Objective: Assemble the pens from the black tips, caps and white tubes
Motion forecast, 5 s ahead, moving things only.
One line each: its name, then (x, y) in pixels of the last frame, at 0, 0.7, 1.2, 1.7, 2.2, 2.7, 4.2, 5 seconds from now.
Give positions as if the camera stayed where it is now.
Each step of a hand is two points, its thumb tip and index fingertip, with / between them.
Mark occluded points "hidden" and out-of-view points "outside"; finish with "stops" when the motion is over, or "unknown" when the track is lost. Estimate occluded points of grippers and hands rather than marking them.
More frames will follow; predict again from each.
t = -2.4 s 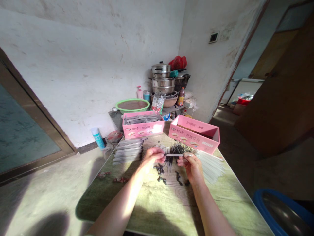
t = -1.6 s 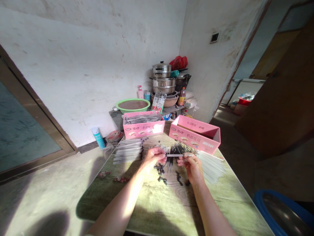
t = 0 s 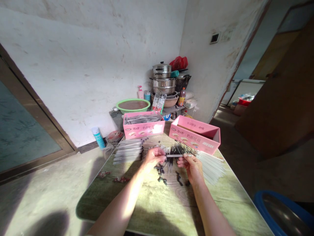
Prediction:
white pen tube: (175, 156) (175, 156) (175, 157) (180, 162) (184, 167) (172, 163) (171, 165) hidden
right hand: (183, 154)/(184, 157) (183, 154)/(183, 158) (182, 154)/(182, 159) (184, 155)/(185, 158) (182, 153)/(179, 155) (173, 163)/(171, 165) (172, 162)/(173, 164) (193, 164)/(192, 166)

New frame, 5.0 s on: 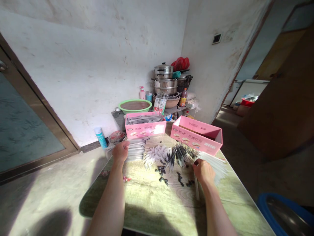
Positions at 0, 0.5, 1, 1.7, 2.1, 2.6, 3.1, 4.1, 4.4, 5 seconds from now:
white pen tube: hidden (202, 159) (190, 168) (195, 155) (195, 155) (193, 155) (178, 157) (181, 155) (178, 155) (178, 156)
left hand: (126, 147)/(129, 144) (152, 149)/(156, 146) (167, 166)/(167, 167) (163, 157)/(164, 160) (163, 159)/(165, 161) (163, 158)/(165, 161) (170, 159)/(167, 157) (167, 156)/(165, 157) stops
right hand: (194, 165)/(194, 167) (196, 159)/(197, 161) (193, 153)/(196, 159) (206, 153)/(207, 157) (206, 153)/(208, 156) (203, 152)/(205, 156) (189, 155)/(190, 157) (192, 156)/(193, 156) (190, 155)/(191, 156) (189, 155)/(190, 156)

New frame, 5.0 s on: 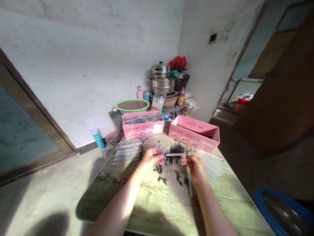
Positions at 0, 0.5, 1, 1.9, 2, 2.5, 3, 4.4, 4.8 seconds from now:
white pen tube: (177, 155) (176, 155) (176, 155) (176, 155) (175, 155) (176, 155) (176, 156) (184, 164) (182, 160)
left hand: (167, 156)/(164, 155) (167, 156)/(163, 155) (167, 156)/(164, 155) (167, 155)/(163, 157) (167, 157)/(163, 155) (167, 157)/(163, 155) (167, 155)/(163, 157) (155, 156)/(158, 155) (156, 156)/(158, 156)
right hand: (187, 154)/(188, 155) (187, 154)/(188, 155) (186, 154)/(187, 155) (185, 153)/(186, 156) (185, 153)/(186, 157) (186, 153)/(186, 156) (186, 153)/(186, 157) (185, 152)/(184, 155) (180, 154)/(178, 159)

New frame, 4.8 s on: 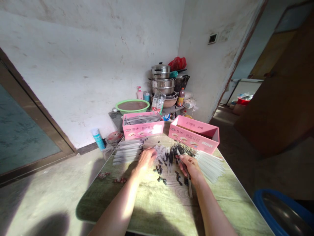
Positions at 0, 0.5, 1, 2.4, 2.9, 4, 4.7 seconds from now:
white pen tube: (182, 161) (173, 163) (170, 164) hidden hidden hidden hidden
white pen tube: (190, 186) (190, 186) (190, 186) (190, 186) (196, 183) (187, 166) (176, 166)
left hand: (156, 157)/(158, 156) (161, 157)/(164, 155) (163, 160)/(166, 160) (122, 149)/(124, 148) (132, 145)/(134, 143) (166, 169)/(165, 168) (164, 167)/(164, 167)
right hand: (180, 155)/(178, 160) (172, 163)/(171, 166) (171, 166)/(173, 169) (196, 159)/(196, 162) (190, 166)/(191, 169) (194, 153)/(197, 159) (192, 152)/(196, 158)

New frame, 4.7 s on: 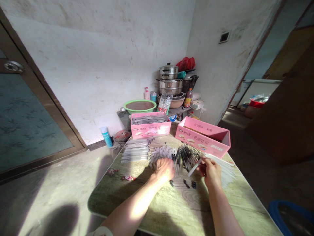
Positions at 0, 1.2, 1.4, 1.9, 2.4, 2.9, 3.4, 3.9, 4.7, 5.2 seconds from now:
white pen tube: (195, 168) (193, 162) (198, 158) (206, 157) (206, 157) (202, 154) (190, 152) (193, 153) (193, 146) (197, 145)
thin black-tipped pen refill: hidden (168, 162) (171, 161) (176, 166) (177, 166) (176, 165) (175, 163) hidden hidden hidden
left hand: (171, 168)/(170, 168) (165, 165)/(165, 166) (166, 164)/(165, 166) (169, 169)/(168, 169) (170, 170)/(169, 169) (171, 166)/(168, 167) (177, 162)/(173, 164) (168, 155)/(170, 155) (165, 161)/(169, 163) (167, 160)/(169, 160)
right hand: (201, 155)/(205, 162) (201, 156)/(204, 161) (208, 156)/(209, 158) (214, 156)/(216, 158) (213, 155)/(214, 157) (212, 156)/(213, 158) (198, 156)/(199, 158) stops

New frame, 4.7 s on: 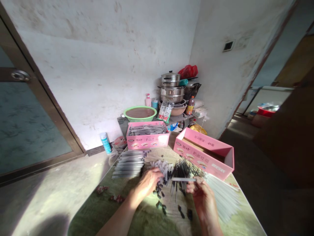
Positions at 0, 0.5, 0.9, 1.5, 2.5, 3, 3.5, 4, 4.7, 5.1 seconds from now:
white pen tube: (184, 180) (185, 178) (184, 178) (181, 179) stops
left hand: (159, 179)/(164, 182) (161, 179)/(164, 178) (159, 178)/(162, 178) (162, 185)/(163, 186) (166, 176)/(165, 175) (166, 176)/(164, 174) (167, 177)/(165, 175) (167, 176)/(166, 177) (168, 176)/(166, 174) (167, 174)/(167, 171)
right hand: (196, 180)/(195, 180) (197, 179)/(197, 179) (197, 179)/(196, 180) (194, 179)/(193, 180) (192, 179)/(192, 179) stops

